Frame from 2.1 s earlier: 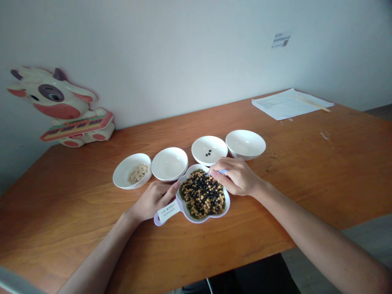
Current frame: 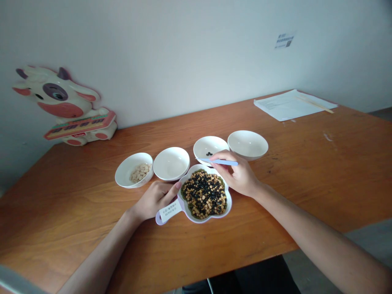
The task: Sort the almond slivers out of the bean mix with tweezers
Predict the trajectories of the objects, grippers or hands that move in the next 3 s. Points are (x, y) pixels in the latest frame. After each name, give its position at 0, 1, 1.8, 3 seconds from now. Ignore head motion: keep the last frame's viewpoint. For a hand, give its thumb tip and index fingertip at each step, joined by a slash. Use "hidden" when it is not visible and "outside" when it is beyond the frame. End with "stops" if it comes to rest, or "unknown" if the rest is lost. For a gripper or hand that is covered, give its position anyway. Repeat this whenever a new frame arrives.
light blue plastic tweezers: (221, 162) (213, 177) (231, 153) (205, 180)
black bean: hidden hidden (209, 153) (212, 162)
right hand: (213, 164)/(209, 162) (210, 180)/(209, 180) (226, 156)/(222, 155) (200, 183)/(194, 182)

